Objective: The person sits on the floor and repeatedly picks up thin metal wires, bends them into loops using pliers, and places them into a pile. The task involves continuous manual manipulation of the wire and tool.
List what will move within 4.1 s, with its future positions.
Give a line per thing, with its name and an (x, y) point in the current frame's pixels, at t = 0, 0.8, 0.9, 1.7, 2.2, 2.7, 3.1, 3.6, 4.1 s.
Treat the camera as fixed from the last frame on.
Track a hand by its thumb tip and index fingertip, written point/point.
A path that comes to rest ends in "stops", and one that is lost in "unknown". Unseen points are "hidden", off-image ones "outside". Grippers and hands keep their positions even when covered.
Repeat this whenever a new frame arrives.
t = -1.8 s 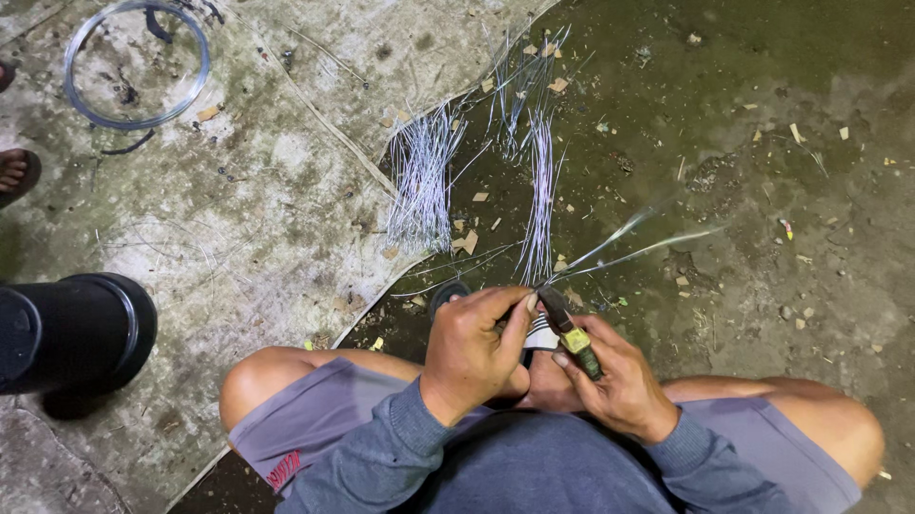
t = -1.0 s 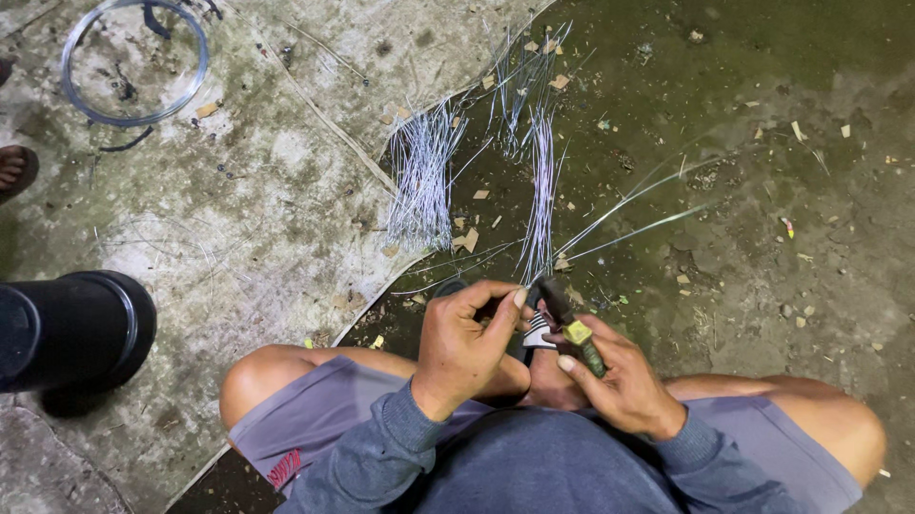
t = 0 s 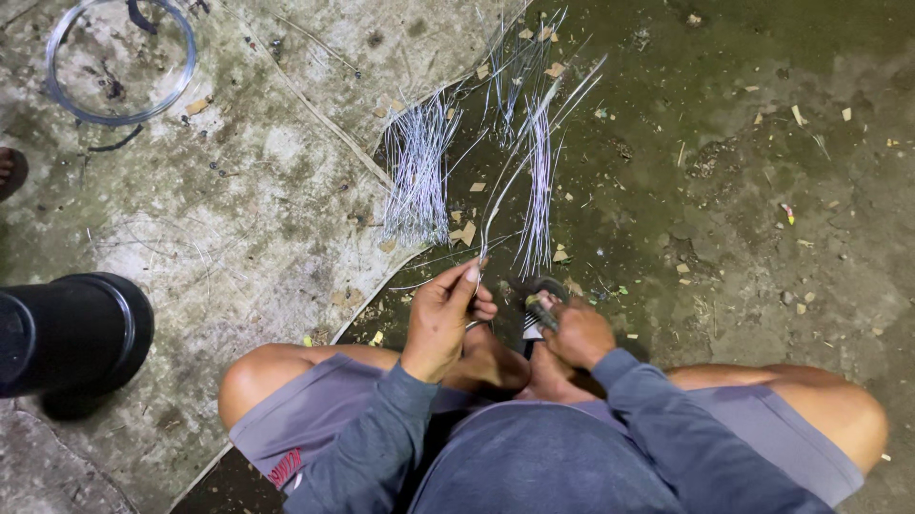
yellow-green handled pliers: (540, 310) (528, 346) stops
small bunch of thin wires: (508, 178) (596, 249) (593, 248) (565, 249) (545, 260) (548, 185) (545, 155) hidden hidden
small bunch of thin wires: (449, 266) (449, 266) (449, 266) (449, 266) (449, 266) (449, 266) (449, 266) (499, 253) (501, 263)
left hand: (472, 275)/(486, 263) (523, 310)/(524, 303) (530, 312)/(536, 304) (513, 321)/(513, 314) (511, 309)/(507, 307) (499, 306)/(489, 300) (489, 295)/(478, 283) (493, 256)/(487, 240) (487, 258)/(489, 253)
right hand: (545, 333)/(552, 309) (541, 285)/(529, 288) (544, 286)/(531, 290) (522, 298)/(524, 311) (526, 280)/(522, 285) (539, 210)/(537, 218) (547, 202)/(553, 207) (537, 251)/(546, 256) (547, 258)/(554, 247)

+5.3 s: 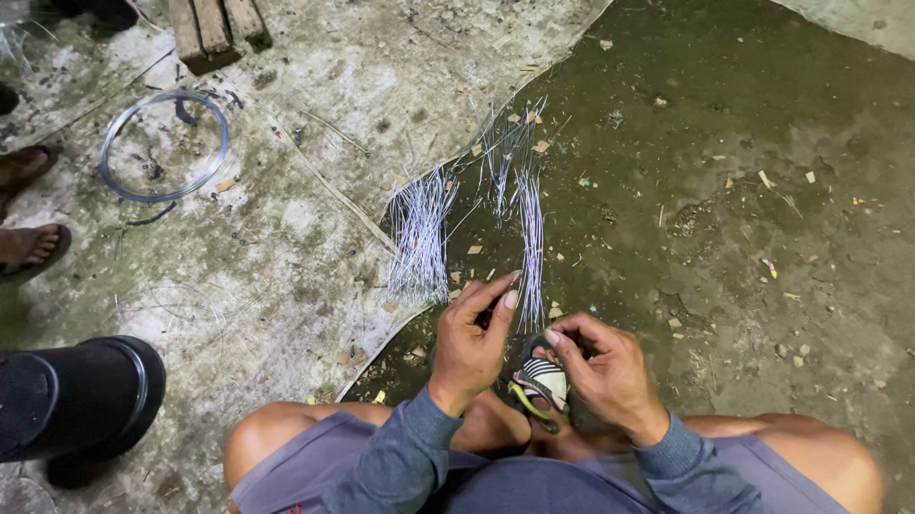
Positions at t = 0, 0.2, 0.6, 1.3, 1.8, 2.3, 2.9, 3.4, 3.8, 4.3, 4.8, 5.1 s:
small bunch of thin wires: (525, 307) (524, 309) (522, 304) (553, 302) (573, 279) (573, 268) (574, 267) (573, 264) (567, 271) (564, 275) (566, 287) (568, 285)
left hand: (511, 298)/(512, 276) (504, 298)/(504, 275) (508, 303)/(512, 281) (540, 306)/(553, 308) (549, 323)/(566, 314) (542, 317)/(566, 316) (540, 321)/(564, 324) (537, 321)/(559, 328) (537, 323)/(559, 329) (536, 324)/(558, 332) (510, 347)/(522, 363) (517, 337)/(523, 335)
right hand: (552, 336)/(548, 334) (549, 346)/(545, 345) (540, 348)/(535, 347) (542, 328)/(530, 314) (579, 265)/(575, 269) (600, 221)/(602, 226) (610, 206)/(648, 160) (608, 202)/(638, 159) (604, 202)/(626, 167) (603, 203)/(620, 173) (624, 235)/(617, 232) (611, 256)/(609, 256)

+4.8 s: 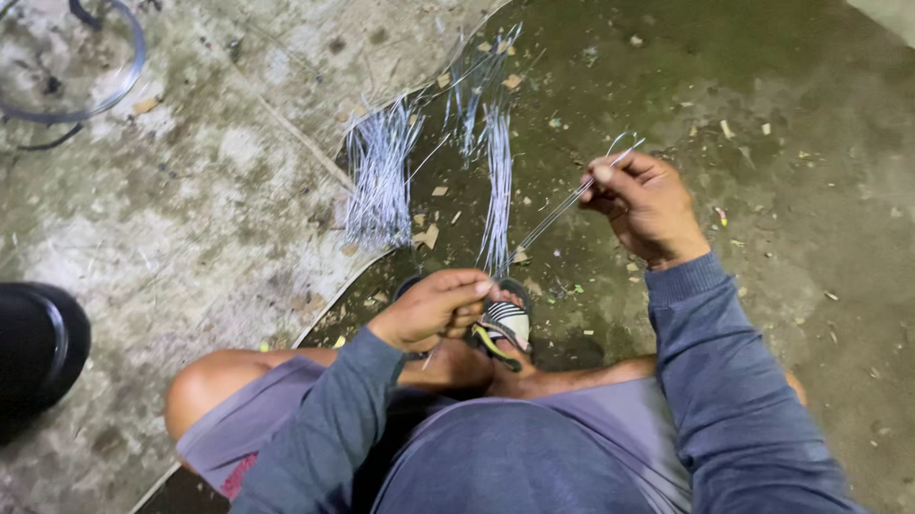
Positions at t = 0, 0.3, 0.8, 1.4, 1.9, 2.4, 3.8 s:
small bunch of thin wires: (543, 226) (545, 224) (448, 274) (461, 279) (491, 274) (516, 266) (532, 291)
left hand: (483, 286)/(495, 303) (491, 276)/(496, 275) (535, 260)/(540, 240) (532, 274)/(539, 255) (537, 272)/(536, 259) (526, 270)/(530, 263) (523, 297)/(528, 291)
right hand: (605, 172)/(598, 170) (590, 194)/(588, 194) (554, 238)/(553, 240) (580, 257)/(562, 258) (572, 261)/(558, 259) (559, 271)/(545, 275) (551, 277)/(542, 274)

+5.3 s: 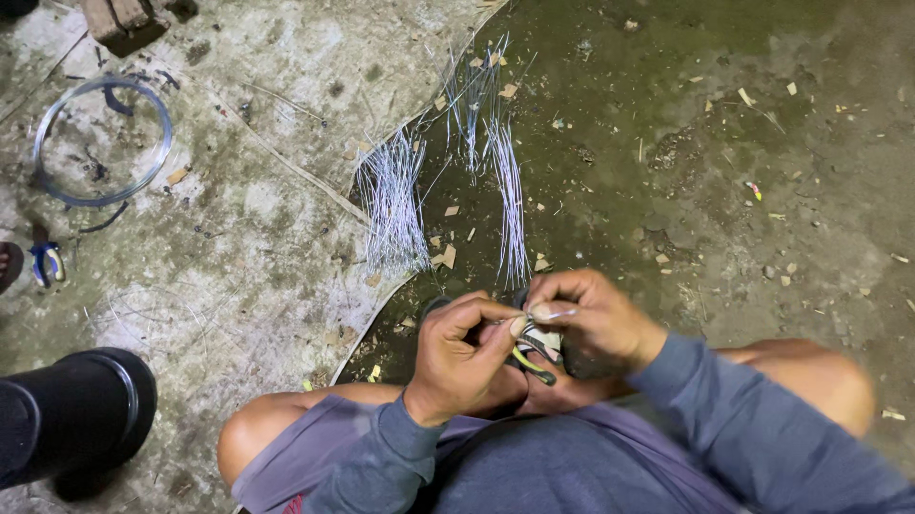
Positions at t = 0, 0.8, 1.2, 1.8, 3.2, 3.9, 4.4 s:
small bunch of thin wires: (526, 317) (523, 316) (519, 308) (515, 316) (531, 336) (434, 349) (425, 339)
left hand: (520, 326)/(519, 317) (513, 330)/(516, 321) (513, 316)/(511, 308) (509, 325)/(510, 316) (527, 342)/(526, 333) (540, 420)/(543, 406) (534, 410)/(535, 397)
right hand: (535, 313)/(530, 317) (541, 306)/(536, 307) (535, 313)/(525, 313) (550, 345)/(540, 305) (551, 350)/(556, 329) (572, 410)/(576, 409) (570, 403)/(567, 403)

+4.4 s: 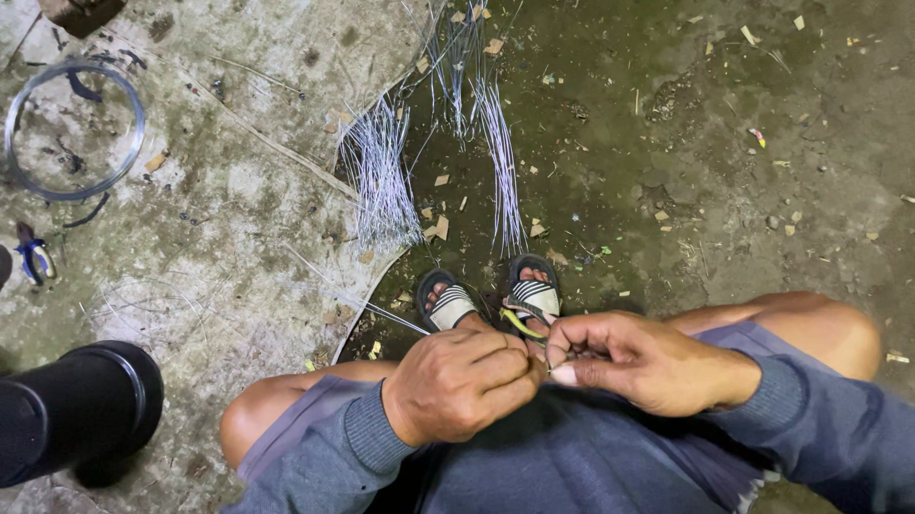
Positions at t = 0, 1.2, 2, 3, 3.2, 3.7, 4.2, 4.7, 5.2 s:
small bunch of thin wires: (407, 324) (478, 200) (542, 128) (565, 116) (548, 128) (540, 139) (519, 146) (532, 154) (554, 153)
left hand: (521, 392)/(521, 379) (505, 306)/(499, 285) (453, 307)/(449, 280) (440, 308)/(434, 285) (442, 307)/(436, 282) (449, 303)/(444, 279) (453, 303)/(447, 287) (459, 287)/(479, 296) (463, 288)/(482, 298)
right hand: (562, 380)/(559, 380) (520, 277)/(501, 253) (532, 322)/(534, 310) (530, 357)/(512, 340) (533, 355)/(534, 337) (536, 348)/(539, 332) (529, 358)/(519, 334) (528, 353)/(531, 343) (526, 351)/(532, 341)

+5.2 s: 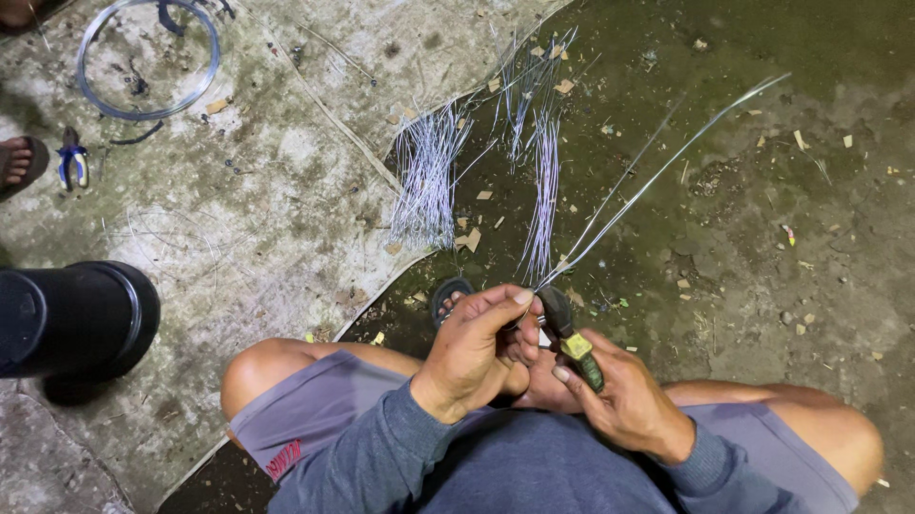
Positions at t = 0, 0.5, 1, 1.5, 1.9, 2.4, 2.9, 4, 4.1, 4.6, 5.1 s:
yellow-green handled pliers: (573, 344) (576, 343) (576, 336) (577, 342) (577, 341) (580, 343) (580, 349) (569, 311) (557, 322) (529, 358) (544, 364)
small bunch of thin wires: (636, 193) (654, 198) (657, 194) (670, 190) (646, 180) (675, 175) (711, 165) (637, 137) (625, 141) (586, 154) (581, 249)
left hand: (518, 296)/(534, 309) (525, 300)/(536, 315) (529, 310)/(529, 282) (528, 304)/(530, 285) (531, 300)/(532, 288) (532, 302)/(540, 299) (530, 305)/(542, 308) (513, 290)/(532, 285) (509, 292)/(530, 283) (511, 307)/(523, 307) (521, 341)/(531, 354)
right hand: (559, 371)/(565, 363) (561, 367)/(561, 342) (567, 363)/(572, 354) (565, 381)/(555, 365) (564, 372)/(570, 360) (566, 373)/(569, 355) (565, 384)/(556, 366) (563, 339)/(564, 325) (560, 347)/(570, 335) (537, 362)/(541, 350) (532, 318)/(530, 327)

